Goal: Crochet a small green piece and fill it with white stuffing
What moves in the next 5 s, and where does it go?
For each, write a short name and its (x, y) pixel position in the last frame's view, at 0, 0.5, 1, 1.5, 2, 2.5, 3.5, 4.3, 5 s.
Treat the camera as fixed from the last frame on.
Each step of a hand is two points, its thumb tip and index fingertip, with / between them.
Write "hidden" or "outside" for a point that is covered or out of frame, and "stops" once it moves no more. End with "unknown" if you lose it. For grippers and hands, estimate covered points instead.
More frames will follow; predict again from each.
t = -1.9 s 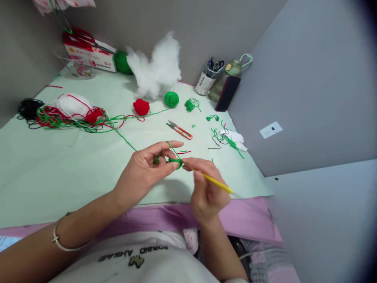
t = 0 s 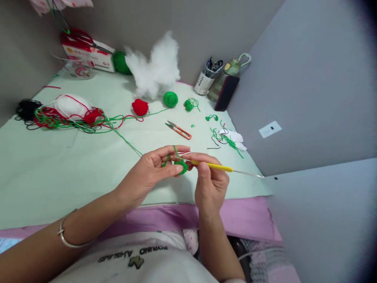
yellow-handled crochet hook: (216, 166) (220, 161) (188, 198) (236, 162) (183, 119) (165, 117) (173, 137) (179, 147) (185, 147)
small green crochet piece: (181, 167) (177, 165) (176, 162) (194, 168) (157, 133) (140, 134) (139, 145) (148, 152) (153, 153)
green working yarn strand: (128, 143) (127, 142) (128, 143) (127, 139) (103, 120) (82, 119) (78, 116) (101, 127) (108, 130)
left hand: (186, 167)/(190, 150) (181, 162)/(186, 151) (183, 162)/(184, 146) (203, 166)/(204, 153) (161, 122)/(152, 129) (146, 124)/(140, 132) (135, 140)/(141, 135) (150, 152)/(153, 141) (154, 149)/(156, 137)
right hand: (201, 161)/(191, 159) (213, 158)/(200, 160) (181, 173)/(173, 165) (220, 158)/(205, 157) (160, 113)/(160, 124) (143, 116)/(147, 127) (154, 137)/(143, 134) (162, 146)/(155, 143) (171, 146)/(165, 145)

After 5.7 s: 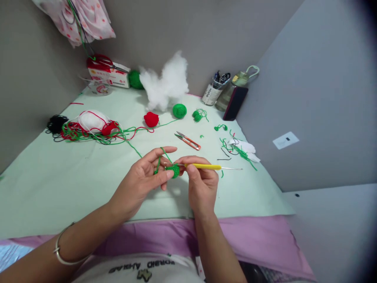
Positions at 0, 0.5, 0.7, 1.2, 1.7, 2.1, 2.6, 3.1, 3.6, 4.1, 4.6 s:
yellow-handled crochet hook: (205, 166) (210, 167) (207, 189) (211, 181) (223, 187) (214, 176) (228, 192) (227, 183) (224, 186) (223, 172) (195, 219)
small green crochet piece: (173, 171) (163, 175) (162, 173) (170, 178) (169, 177) (174, 178) (172, 177) (175, 174) (175, 174) (180, 179) (175, 175)
green working yarn strand: (134, 149) (125, 149) (126, 148) (125, 153) (124, 154) (125, 154) (130, 153) (133, 154) stops
left hand: (177, 170)/(176, 150) (165, 172)/(168, 154) (168, 173)/(166, 154) (175, 175)/(180, 156) (173, 172)/(179, 157) (177, 177)/(180, 157) (176, 176)/(178, 159) (179, 171)/(183, 157) (180, 172)/(186, 164) (182, 175)/(185, 168) (182, 174)/(181, 154)
right hand: (189, 165)/(182, 163) (195, 166)/(185, 169) (176, 180)/(166, 175) (191, 175)/(182, 174) (199, 176)/(189, 174) (197, 170)/(187, 171) (203, 182)/(191, 179) (206, 176)/(195, 174) (199, 177)/(190, 173) (210, 170)/(199, 172) (182, 188)/(174, 180)

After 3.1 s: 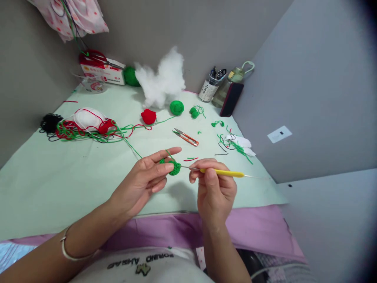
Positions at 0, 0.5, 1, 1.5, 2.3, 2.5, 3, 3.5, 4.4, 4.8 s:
yellow-handled crochet hook: (225, 173) (222, 176) (220, 163) (196, 208) (229, 174) (216, 177) (225, 175) (216, 177) (219, 171) (216, 166)
small green crochet piece: (174, 167) (174, 167) (180, 172) (175, 168) (178, 166) (181, 172) (178, 172) (181, 173) (181, 173) (182, 176)
left hand: (179, 164)/(182, 151) (180, 165)/(185, 158) (182, 168)/(184, 161) (181, 167)/(180, 148) (183, 163)/(186, 155) (186, 167)/(189, 158) (181, 169)/(183, 157) (183, 167)/(187, 156) (185, 169)/(189, 157) (186, 173)/(193, 162)
right hand: (204, 168)/(194, 166) (198, 169)/(190, 166) (208, 162)/(198, 164) (182, 181)/(174, 173) (203, 168)/(196, 166) (196, 169)/(189, 167) (203, 171)/(191, 168) (200, 170)/(190, 169) (203, 167)/(194, 166) (204, 164)/(195, 169)

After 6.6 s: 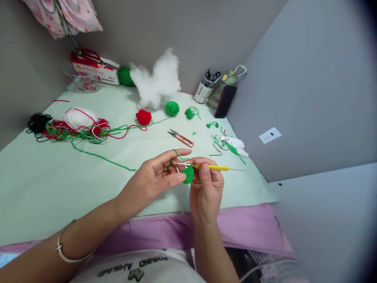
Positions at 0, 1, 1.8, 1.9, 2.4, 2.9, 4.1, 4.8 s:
yellow-handled crochet hook: (213, 167) (222, 170) (216, 177) (213, 182) (214, 174) (211, 164) (221, 170) (221, 175)
small green crochet piece: (188, 175) (175, 169) (176, 167) (175, 168) (180, 176) (176, 175) (175, 170) (174, 169)
left hand: (186, 173)/(190, 153) (177, 169)/(179, 152) (182, 167)/(183, 149) (183, 168)/(184, 149) (189, 174)/(191, 154) (183, 173)/(191, 157) (182, 167)/(183, 149) (177, 167)/(179, 151)
right hand: (202, 163)/(194, 163) (208, 166)/(194, 167) (195, 169)/(185, 167) (195, 170)/(185, 169) (199, 169)/(190, 169) (207, 161)/(199, 166) (203, 168)/(194, 166) (205, 169)/(193, 168)

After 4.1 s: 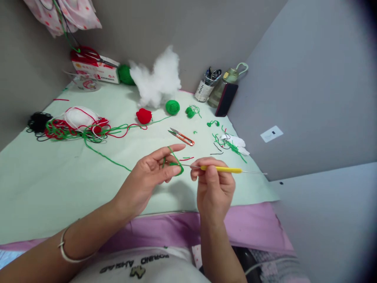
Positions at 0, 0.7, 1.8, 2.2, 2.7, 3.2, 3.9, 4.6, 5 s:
yellow-handled crochet hook: (224, 169) (224, 174) (228, 180) (193, 202) (217, 170) (219, 188) (214, 182) (212, 173) (219, 165)
small green crochet piece: (177, 169) (176, 169) (175, 167) (177, 166) (180, 170) (174, 168) (181, 170) (183, 174) (177, 171)
green working yarn strand: (111, 160) (111, 160) (111, 160) (115, 161) (116, 157) (115, 157) (119, 157) (124, 158) (121, 156)
left hand: (184, 166)/(185, 148) (179, 166)/(181, 150) (181, 165)/(183, 150) (182, 165)/(184, 150) (181, 167)/(186, 155) (175, 170)/(180, 154) (185, 167)/(186, 149) (187, 176)/(191, 158) (179, 171)/(182, 155)
right hand: (206, 167)/(196, 166) (208, 168)/(196, 167) (203, 173)/(195, 168) (185, 177)/(177, 170) (201, 165)/(193, 165) (192, 176)/(183, 170) (193, 171)/(186, 168) (199, 167)/(190, 166) (207, 164)/(196, 166)

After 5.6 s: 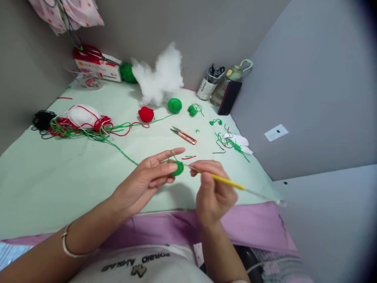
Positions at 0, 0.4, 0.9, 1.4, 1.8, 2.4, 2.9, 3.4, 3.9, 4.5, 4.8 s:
yellow-handled crochet hook: (226, 182) (200, 194) (220, 167) (223, 171) (216, 185) (218, 161) (211, 159) (211, 163) (211, 169) (223, 167) (226, 187)
small green crochet piece: (177, 167) (175, 165) (182, 171) (176, 168) (177, 168) (179, 174) (177, 176) (174, 177) (183, 175) (178, 171) (175, 168)
green working yarn strand: (125, 156) (124, 154) (125, 154) (122, 150) (126, 152) (129, 150) (132, 149) (131, 149) (132, 149) (130, 147) (130, 147)
left hand: (183, 165)/(185, 151) (184, 166)/(184, 147) (183, 169)/(188, 154) (176, 168)/(180, 151) (179, 164)/(183, 151) (183, 171)/(189, 156) (182, 174)/(192, 154) (175, 174)/(190, 153) (185, 175)/(190, 154) (179, 169)/(181, 155) (177, 167)/(179, 150)
right hand: (199, 171)/(190, 166) (187, 172)/(179, 167) (202, 162)/(194, 162) (203, 168)/(191, 166) (194, 172)/(187, 166) (211, 158)/(202, 164) (206, 157)/(195, 163) (204, 162)/(191, 164) (200, 166)/(188, 167) (209, 164)/(196, 166) (202, 176)/(192, 169)

